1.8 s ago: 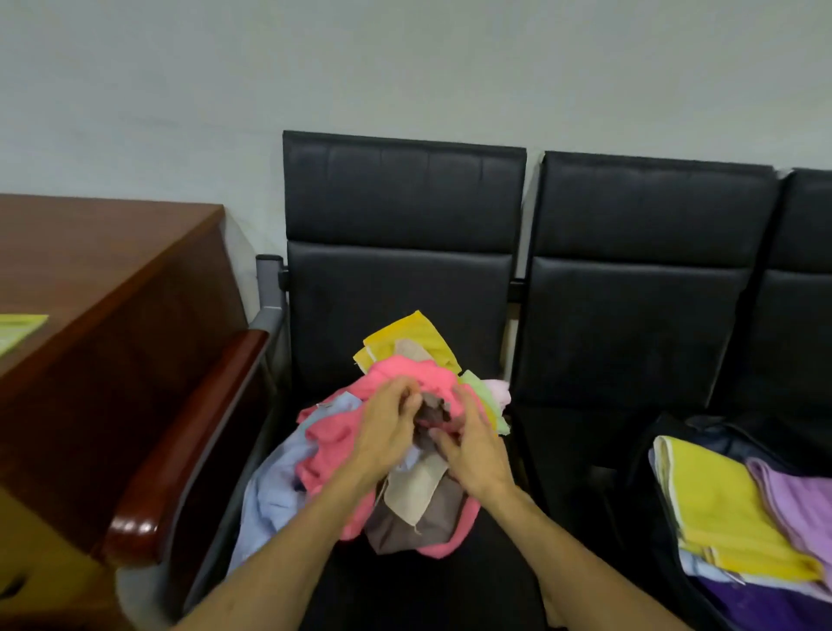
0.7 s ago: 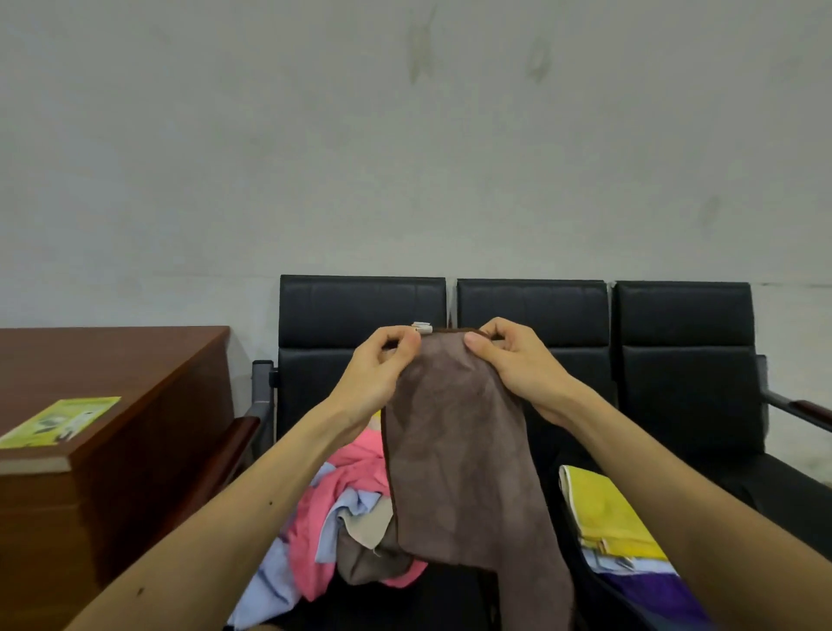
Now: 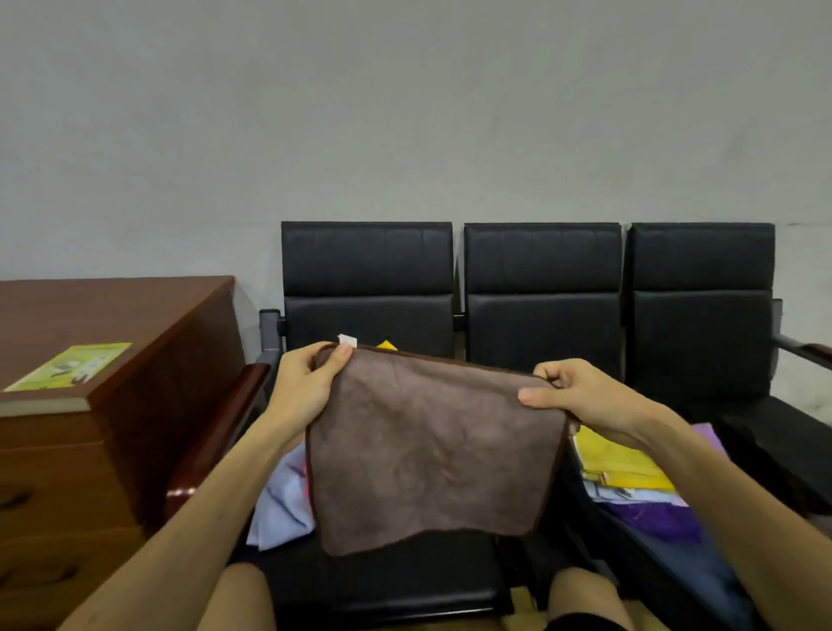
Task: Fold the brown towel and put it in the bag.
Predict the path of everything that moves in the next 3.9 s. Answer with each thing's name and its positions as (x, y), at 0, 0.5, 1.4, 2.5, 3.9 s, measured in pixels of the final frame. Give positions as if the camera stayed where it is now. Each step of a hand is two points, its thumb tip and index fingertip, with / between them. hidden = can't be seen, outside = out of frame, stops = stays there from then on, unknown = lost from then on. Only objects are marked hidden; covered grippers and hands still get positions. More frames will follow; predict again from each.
brown towel: (432, 449) (419, 542) (427, 536) (454, 442) (460, 401)
left hand: (349, 343)/(358, 356) (353, 456)/(358, 463) (422, 489)/(442, 496) (409, 397)/(423, 387) (419, 418)/(437, 397)
right hand: (509, 395)/(530, 404) (473, 465)/(479, 484) (426, 500)/(423, 500) (481, 401)/(471, 402) (495, 418)/(483, 392)

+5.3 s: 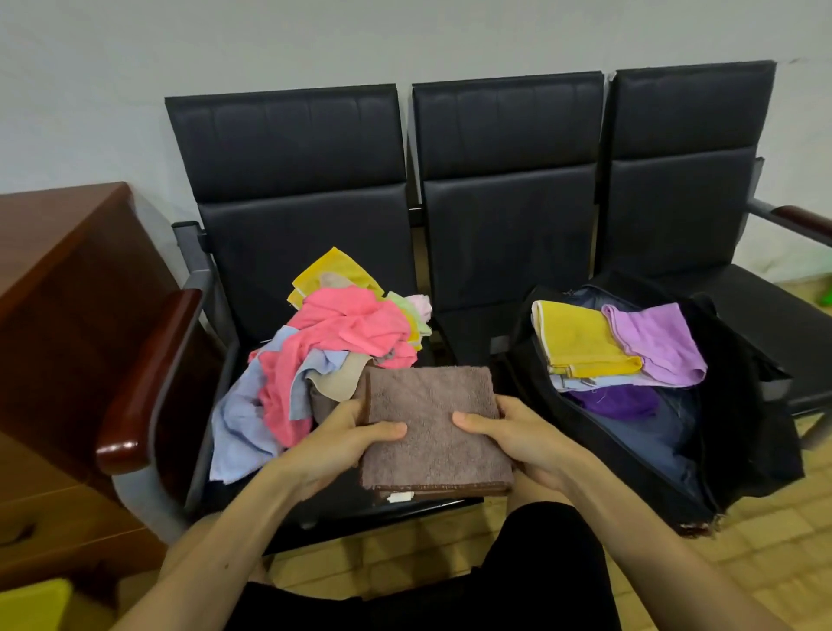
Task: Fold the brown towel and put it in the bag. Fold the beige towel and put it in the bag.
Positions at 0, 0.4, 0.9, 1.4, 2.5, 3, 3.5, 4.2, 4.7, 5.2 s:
brown towel: (433, 429) (431, 460) (485, 465) (623, 441) (607, 399) stops
beige towel: (341, 377) (341, 377) (341, 377) (341, 377) (341, 377) (341, 377) (349, 366) (318, 299) (322, 273) (397, 449)
left hand: (411, 434)/(410, 408) (373, 450)/(401, 445) (434, 452)/(466, 441) (605, 441)/(613, 421) (572, 382)/(573, 385) (381, 381)/(382, 384) (339, 397)/(338, 393) (289, 156)/(292, 163) (215, 167)/(235, 182) (247, 369)/(262, 367)
right hand: (446, 416)/(448, 405) (485, 444)/(470, 440) (515, 459)/(521, 429) (646, 434)/(667, 421) (630, 400)/(653, 388) (418, 390)/(414, 377) (364, 381)/(354, 375) (346, 266)/(353, 281) (382, 221)/(399, 247) (446, 358)/(479, 381)

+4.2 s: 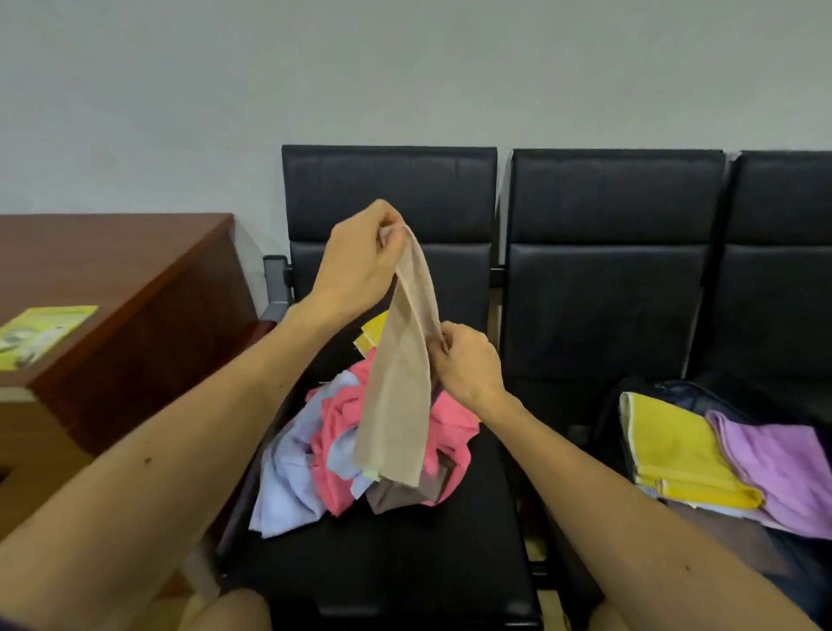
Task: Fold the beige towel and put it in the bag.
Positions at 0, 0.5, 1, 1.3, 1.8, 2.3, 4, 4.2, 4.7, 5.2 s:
beige towel: (400, 371) (420, 358) (478, 592) outside outside outside outside outside outside outside
left hand: (401, 225)/(401, 232) (334, 238)/(352, 256) (324, 456)/(338, 452) (316, 536)/(336, 535) outside outside outside outside outside/(430, 552) (398, 540)/(458, 620)
right hand: (432, 336)/(436, 352) (494, 309)/(506, 338) (554, 489)/(588, 521) (529, 563)/(541, 611) outside outside outside outside outside/(503, 551) (575, 549)/(564, 474)

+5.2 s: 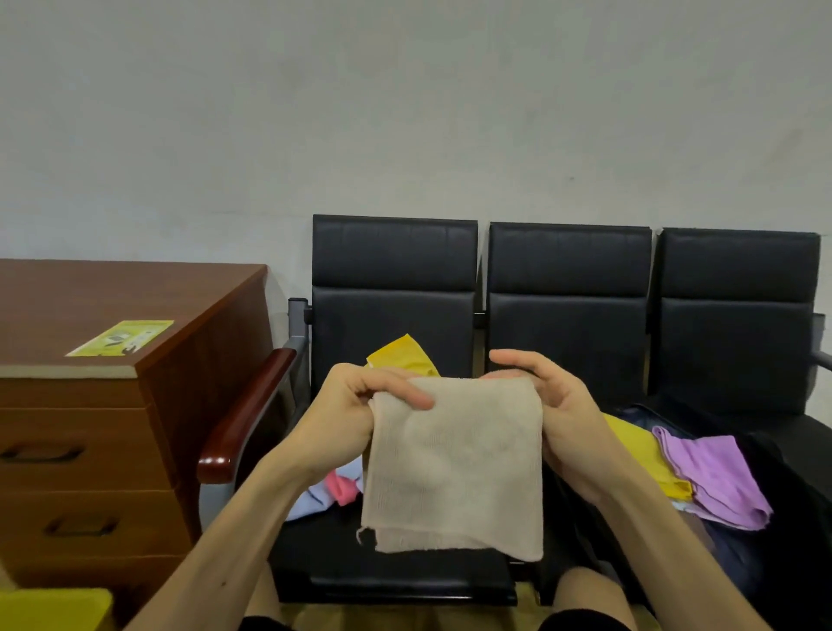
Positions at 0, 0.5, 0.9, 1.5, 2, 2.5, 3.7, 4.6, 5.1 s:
beige towel: (455, 464) (426, 503) (461, 502) (460, 528) (494, 499) (511, 508) (666, 507) (653, 508) (653, 508)
left hand: (404, 404)/(433, 408) (408, 420)/(434, 414) (389, 430)/(434, 443) (438, 507)/(444, 496) (457, 505)/(474, 476) (451, 477)/(482, 492) (644, 507)/(646, 495) (498, 507)/(500, 500) (423, 538)/(424, 530)
right hand: (495, 398)/(488, 359) (452, 462)/(446, 444) (478, 453)/(474, 439) (488, 525)/(477, 486) (541, 534)/(516, 462) (561, 494)/(547, 460) (679, 508)/(694, 511) (567, 507)/(571, 495) (438, 530)/(434, 510)

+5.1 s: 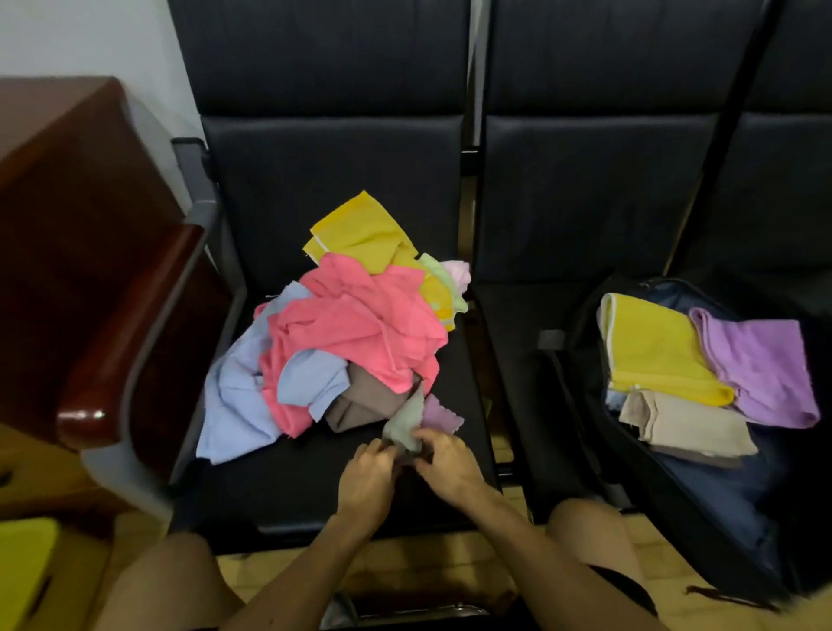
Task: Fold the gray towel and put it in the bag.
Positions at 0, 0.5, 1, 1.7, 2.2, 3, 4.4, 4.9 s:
gray and purple towel: (416, 420) (394, 423) (364, 383) (408, 421) (379, 579) outside (428, 605) outside
left hand: (398, 467)/(400, 455) (374, 388)/(383, 403) (350, 312)/(357, 328) (237, 484)/(217, 485) (288, 574)/(299, 583) outside outside outside
right hand: (416, 461)/(411, 433) (387, 417)/(386, 396) (338, 421)/(391, 322) (580, 387)/(557, 392) (473, 564)/(502, 604) outside outside/(446, 609) outside

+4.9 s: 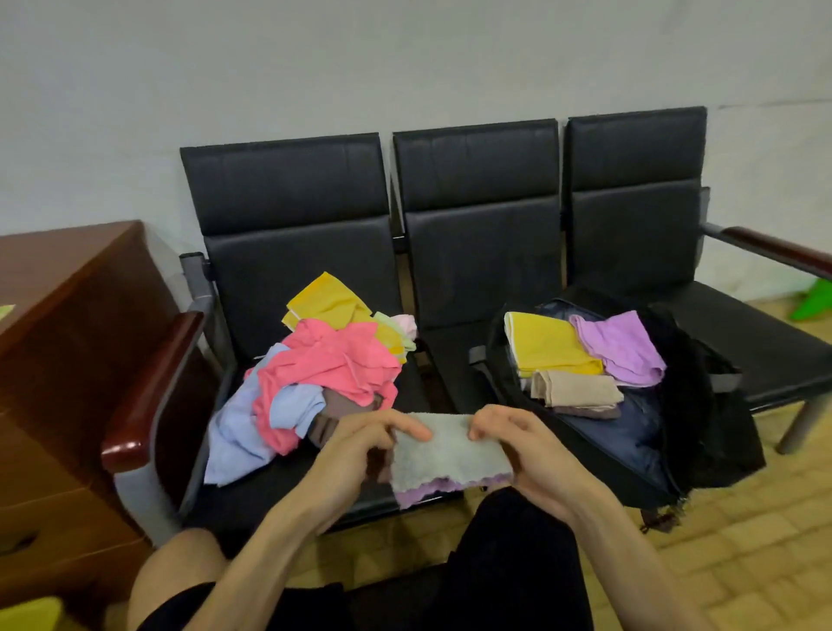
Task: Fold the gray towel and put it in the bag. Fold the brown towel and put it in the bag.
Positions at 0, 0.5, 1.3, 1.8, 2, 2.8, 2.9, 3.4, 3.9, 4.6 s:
gray and purple towel: (446, 455) (552, 446) (558, 409) (557, 391) (574, 388) stops
brown towel: (335, 414) (335, 414) (335, 414) (335, 414) (335, 414) (353, 408) (349, 395) (331, 312) (339, 313) (304, 321)
left hand: (391, 439)/(424, 444) (557, 439)/(559, 421) (564, 404)/(553, 390) (515, 379)/(516, 374) (433, 401)/(431, 401) (349, 418)/(346, 408) (336, 382)/(338, 383) (305, 253)/(305, 263) (299, 233)/(295, 251) (279, 242)/(294, 233)
right hand: (466, 417)/(473, 443) (570, 447)/(578, 440) (578, 398)/(575, 389) (573, 367)/(575, 366) (469, 380)/(470, 373) (348, 402)/(345, 402) (338, 377)/(336, 380) (303, 261)/(312, 251) (379, 238)/(371, 237) (294, 267)/(331, 232)

